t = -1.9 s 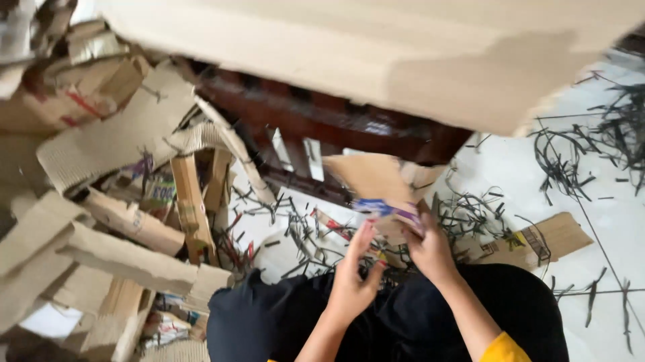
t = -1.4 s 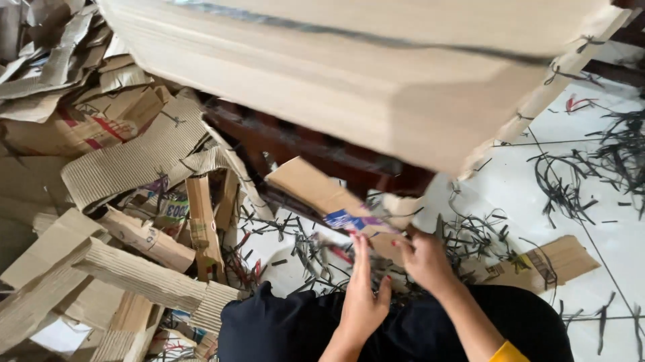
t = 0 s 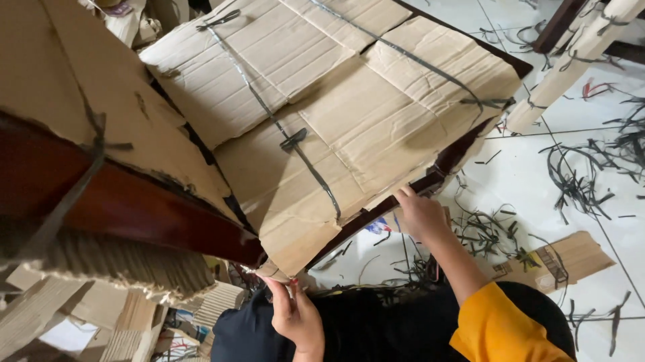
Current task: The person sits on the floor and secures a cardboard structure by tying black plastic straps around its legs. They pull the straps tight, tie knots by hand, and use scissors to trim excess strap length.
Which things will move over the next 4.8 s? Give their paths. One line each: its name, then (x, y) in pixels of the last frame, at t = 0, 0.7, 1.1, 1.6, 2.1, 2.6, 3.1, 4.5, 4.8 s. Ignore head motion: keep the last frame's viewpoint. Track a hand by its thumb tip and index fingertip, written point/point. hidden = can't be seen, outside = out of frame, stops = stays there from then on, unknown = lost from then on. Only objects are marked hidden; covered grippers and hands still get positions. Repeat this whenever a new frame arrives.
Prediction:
cardboard-wrapped wooden chair: (312, 161) (354, 171) (345, 164) (324, 193) stops
cardboard piece with blue and purple print: (388, 221) (393, 278) (376, 267) (361, 250) (363, 238) (361, 232) stops
black plastic strap: hidden hidden hidden hidden hidden hidden (367, 278) (377, 307) (378, 312)
left hand: (296, 285)/(267, 279) (263, 260)/(241, 251) (259, 251)/(228, 233) (318, 268)/(306, 246) (353, 255)/(338, 217) (349, 242)/(338, 222) (328, 259)/(331, 250) (387, 286)/(384, 270) (388, 286)/(381, 278)
right hand: (418, 207)/(401, 195) (442, 297)/(420, 255) (494, 312)/(457, 300) (405, 268)/(402, 264) (385, 256)/(378, 228) (385, 238)/(377, 218) (366, 285)/(369, 274) (390, 285)/(395, 265) (385, 292)/(385, 276)

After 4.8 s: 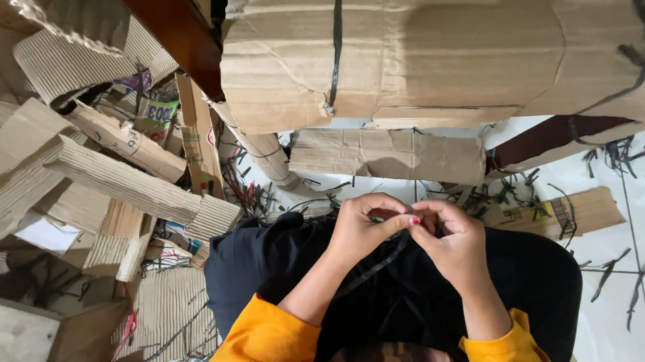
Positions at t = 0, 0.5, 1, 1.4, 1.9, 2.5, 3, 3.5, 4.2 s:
black plastic strap: (400, 244) (403, 243) (415, 246) (418, 245) (425, 246) (422, 244) (423, 244) (420, 244) (421, 238)
left hand: (419, 217)/(411, 208) (407, 211)/(411, 211) (409, 213)/(414, 211) (414, 216)/(416, 212) (420, 222)/(419, 217) (413, 230)/(414, 224) (413, 229)/(414, 225) (419, 231)/(417, 224) (420, 235)/(421, 225)
right hand: (409, 224)/(412, 207) (412, 218)/(416, 207) (413, 213)/(419, 210) (416, 211)/(424, 209) (417, 214)/(423, 218) (421, 228)/(427, 225) (421, 226)/(424, 222) (415, 219)/(416, 224) (417, 226)/(424, 230)

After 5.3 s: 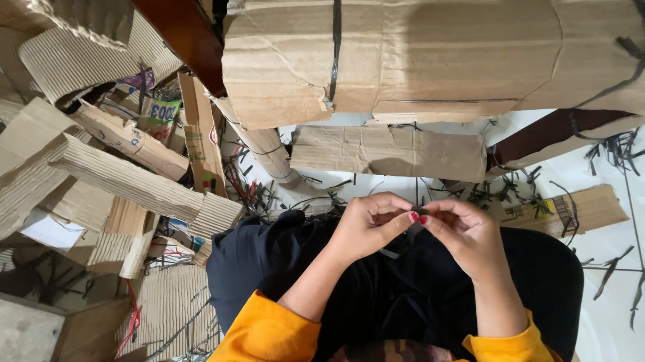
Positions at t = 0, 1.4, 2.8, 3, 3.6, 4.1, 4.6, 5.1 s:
black plastic strap: (414, 229) (409, 226) (405, 250) (390, 241) (412, 235) (394, 218) (411, 201) (414, 205)
left hand: (415, 217)/(416, 209) (404, 210)/(407, 211) (375, 200)/(373, 218) (362, 183)/(366, 208) (393, 193)/(411, 206) (371, 195)/(418, 173) (406, 201)/(408, 194) (410, 206)/(412, 204)
right hand: (420, 219)/(423, 207) (425, 222)/(429, 221) (476, 302)/(492, 276) (441, 301)/(466, 290) (410, 220)/(413, 209) (393, 214)/(405, 200) (415, 205)/(426, 194) (417, 203)/(420, 201)

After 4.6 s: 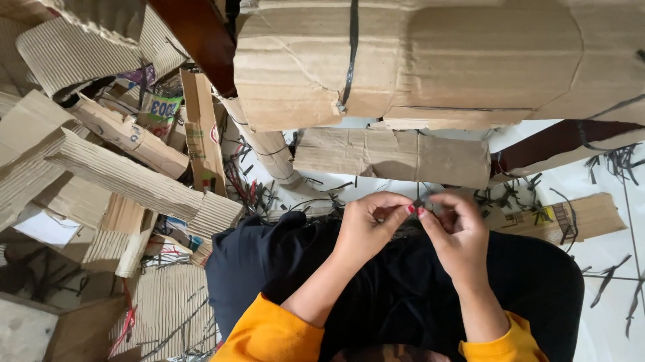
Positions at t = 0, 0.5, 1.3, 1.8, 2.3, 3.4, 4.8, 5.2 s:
black plastic strap: (416, 206) (420, 210) (421, 214) (433, 236) (396, 220) (444, 205) (438, 183) (440, 199)
left hand: (411, 206)/(414, 199) (415, 211)/(417, 209) (373, 178)/(381, 186) (416, 230)/(408, 223) (370, 183)/(379, 202) (454, 221)/(457, 223) (437, 194)/(447, 207) (445, 199)/(452, 214)
right hand: (420, 210)/(431, 199) (422, 209)/(426, 206) (443, 220)/(441, 210) (464, 206)/(442, 190) (426, 218)/(427, 230) (478, 161)/(454, 148) (441, 156)/(450, 139) (429, 158)/(455, 142)

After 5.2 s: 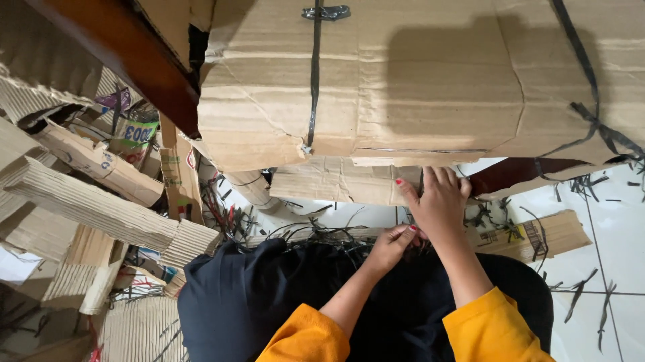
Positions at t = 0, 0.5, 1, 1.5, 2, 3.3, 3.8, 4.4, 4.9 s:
black plastic strap: (412, 223) (410, 213) (417, 213) (420, 213) (421, 208) (427, 212) (427, 213) (433, 195) (447, 192)
left hand: (417, 223)/(424, 238) (408, 220)/(416, 224) (423, 219)/(428, 219) (411, 223)/(419, 225) (412, 221)/(418, 218) (425, 234)/(421, 235) (427, 240)/(417, 242) (436, 181)/(440, 180) (441, 195)/(451, 193)
right hand: (400, 184)/(424, 168) (391, 178)/(420, 188) (412, 173)/(415, 178) (426, 207)/(414, 192) (433, 208)/(422, 201) (430, 212)/(427, 216) (433, 196)/(431, 207) (438, 204)/(433, 203) (451, 203)/(450, 214)

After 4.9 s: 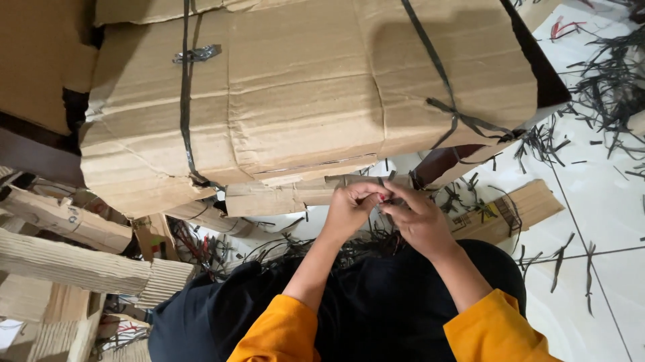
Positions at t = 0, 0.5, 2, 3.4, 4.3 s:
black plastic strap: (386, 189) (389, 195) (376, 211) (377, 197) (375, 189)
left hand: (384, 193)/(392, 189) (385, 194)/(369, 179) (381, 223)/(380, 225) (374, 182)/(377, 180) (371, 185)/(375, 183)
right hand: (389, 199)/(389, 210) (391, 195)/(387, 194) (389, 187)/(388, 188) (381, 210)/(378, 210) (390, 184)/(382, 182)

